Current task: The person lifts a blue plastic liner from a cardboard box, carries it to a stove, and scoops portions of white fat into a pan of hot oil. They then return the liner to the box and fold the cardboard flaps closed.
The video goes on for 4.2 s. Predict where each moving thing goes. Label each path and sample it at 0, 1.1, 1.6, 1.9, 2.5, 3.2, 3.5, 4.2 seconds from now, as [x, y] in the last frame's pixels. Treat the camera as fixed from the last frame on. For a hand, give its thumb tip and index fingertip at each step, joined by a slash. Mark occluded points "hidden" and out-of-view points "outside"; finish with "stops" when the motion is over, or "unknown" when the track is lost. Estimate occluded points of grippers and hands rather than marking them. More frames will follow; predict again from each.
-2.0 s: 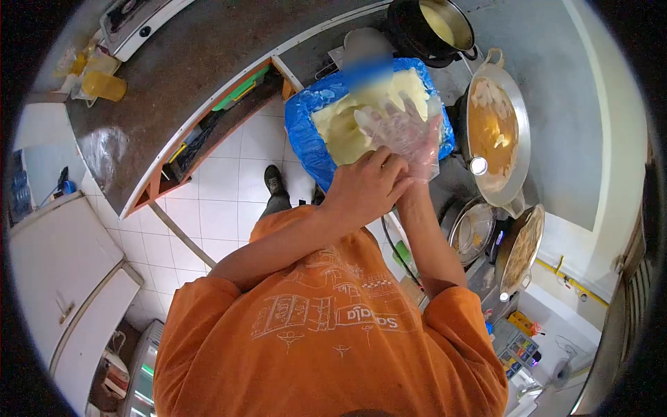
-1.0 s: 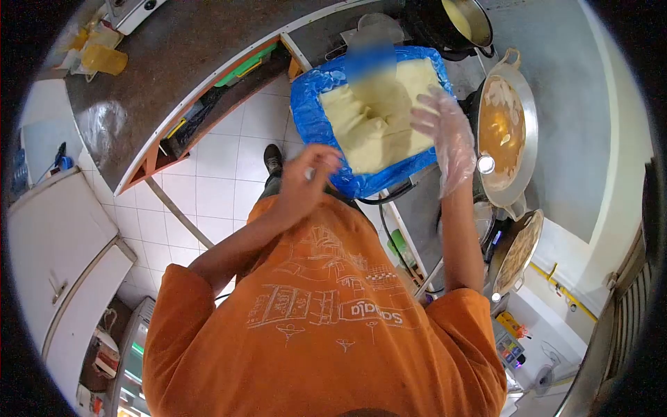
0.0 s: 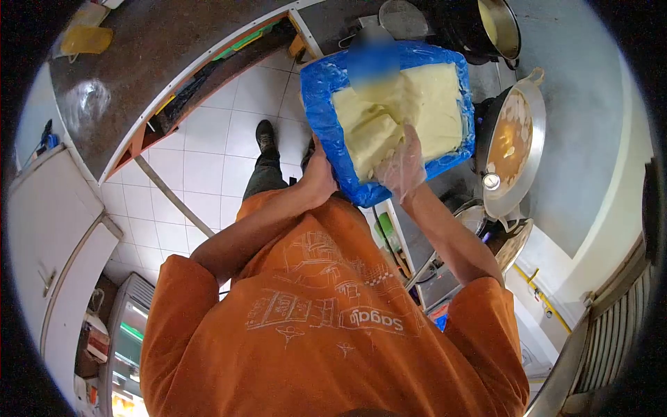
cardboard box of fat with blue plastic liner: [386, 117] [382, 122] [413, 137] [426, 139] [428, 136] [423, 139] [406, 138] [382, 119]
lump of white fat: [377, 146] [382, 137] [491, 177] [537, 176] [507, 137] [509, 150] hidden hidden
right hand: [411, 121]/[378, 118] [409, 109]/[379, 105] [534, 174]/[514, 152] [561, 185]/[551, 167] [515, 136]/[509, 138] [528, 145]/[526, 133] [451, 116]/[451, 101] [414, 68]/[411, 69]

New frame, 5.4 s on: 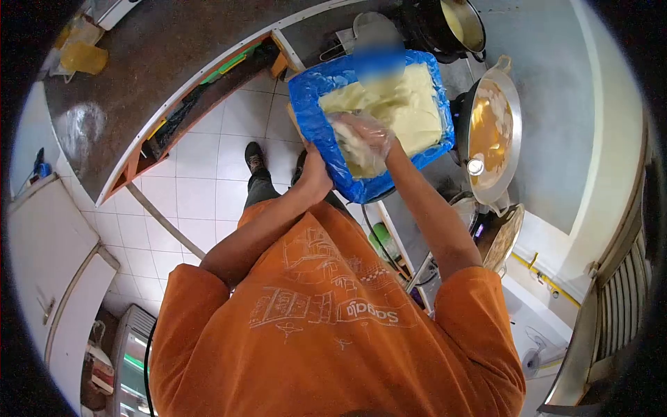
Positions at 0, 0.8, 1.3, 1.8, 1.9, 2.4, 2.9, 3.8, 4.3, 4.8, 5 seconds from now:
cardboard box of fat with blue plastic liner: [372, 121] [378, 125] [383, 122] [387, 123] [388, 123] [389, 121] [387, 121] [382, 120] [385, 120] [382, 120] [378, 121]
lump of white fat: [352, 144] [421, 140] [446, 144] [511, 145] [500, 142] [477, 138] hidden hidden hidden hidden hidden
right hand: [337, 132]/[330, 121] [455, 133]/[432, 117] [464, 150]/[455, 136] [514, 144]/[518, 147] [505, 140]/[514, 142] [497, 128]/[504, 126] [442, 132]/[443, 123] [422, 130]/[424, 121] [424, 130]/[426, 120] [425, 126]/[426, 116] [431, 121]/[432, 111]

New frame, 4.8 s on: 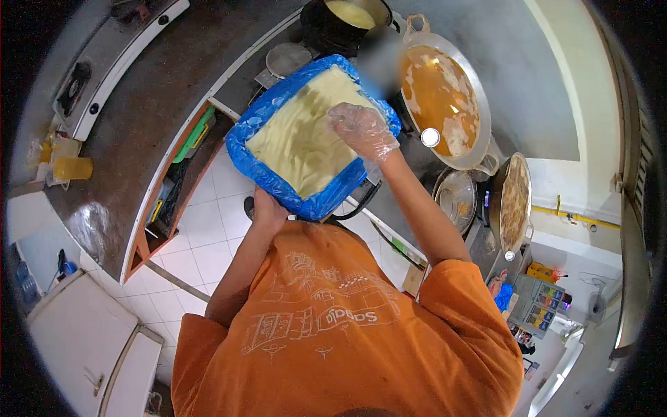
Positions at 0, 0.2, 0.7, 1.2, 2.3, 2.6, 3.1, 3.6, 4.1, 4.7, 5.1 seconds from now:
lump of white fat: hidden hidden hidden hidden [327, 147] [318, 142] [289, 158] [288, 152] [281, 158] [384, 111] [424, 96]
right hand: [334, 123]/[335, 114] [338, 115]/[339, 106] [339, 123]/[344, 114] [322, 124]/[327, 118] [331, 118]/[310, 127] [321, 118]/[320, 123] [288, 174]/[270, 140] [290, 161]/[281, 133] [286, 178]/[266, 154] [380, 116]/[382, 83] [420, 93]/[426, 74]

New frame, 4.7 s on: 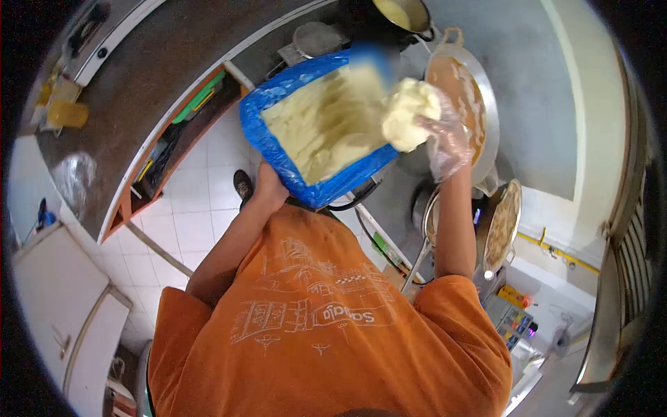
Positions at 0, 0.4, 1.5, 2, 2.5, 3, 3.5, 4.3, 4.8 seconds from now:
lump of white fat: [410, 114] [446, 108] stops
lump of white fat: hidden hidden hidden hidden hidden hidden [326, 176] [360, 143] [439, 131]
right hand: [413, 120]/[419, 88] [444, 105]/[453, 87] [412, 119]/[407, 97] [357, 146]/[353, 123] [355, 145]/[353, 125] [358, 167]/[345, 160] [309, 144]/[300, 151] [377, 131]/[360, 123] [474, 135]/[467, 123]

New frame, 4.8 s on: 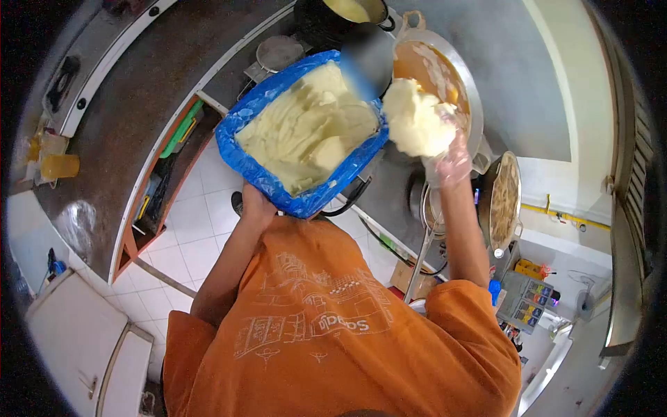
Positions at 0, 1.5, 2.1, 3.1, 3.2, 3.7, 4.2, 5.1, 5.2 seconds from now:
lump of white fat: [418, 118] [459, 94] stops
left hand: [252, 164]/[271, 158] [228, 178]/[248, 174] outside [388, 241]/[392, 229] [380, 235]/[383, 219] [334, 213]/[337, 207] [324, 168]/[321, 164] [325, 113]/[317, 107] [325, 122]/[317, 116]
right hand: [443, 115]/[435, 104] [297, 142]/[296, 126] [344, 155]/[336, 145] [398, 141]/[394, 129] [396, 140]/[391, 127] [366, 134]/[357, 112] [334, 133]/[322, 120] [393, 163]/[388, 154] [395, 166]/[390, 157]

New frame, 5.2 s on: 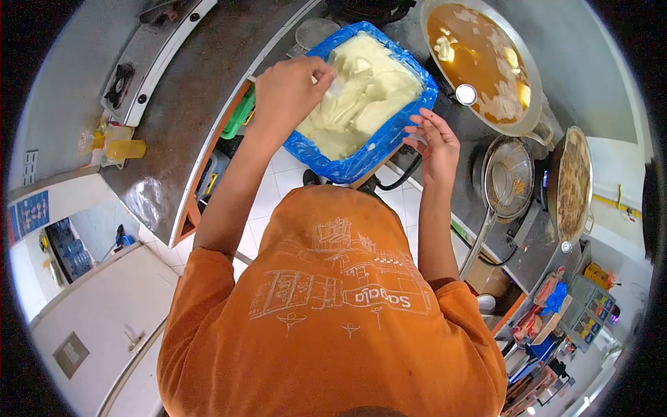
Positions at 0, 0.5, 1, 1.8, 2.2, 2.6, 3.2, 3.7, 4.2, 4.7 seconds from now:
cardboard box of fat with blue plastic liner: [356, 101] [356, 101] [351, 105] [340, 113] [341, 107] [337, 104] [340, 107] [346, 112] stops
left hand: [330, 76]/[324, 73] [307, 127]/[308, 110] [281, 138]/[295, 131] [230, 133]/[239, 131] [237, 98]/[263, 97] [265, 71]/[289, 72] [264, 113]/[272, 98] [282, 136]/[300, 121] [283, 214]/[282, 191] [315, 204]/[316, 193]
right hand: [427, 122]/[422, 113] [417, 142]/[409, 141] [414, 150]/[408, 149] [413, 160]/[417, 165] [392, 150]/[411, 143] [364, 172]/[390, 142] [381, 173]/[399, 143] [359, 145]/[388, 118] [419, 93]/[426, 95] [420, 103]/[423, 107]

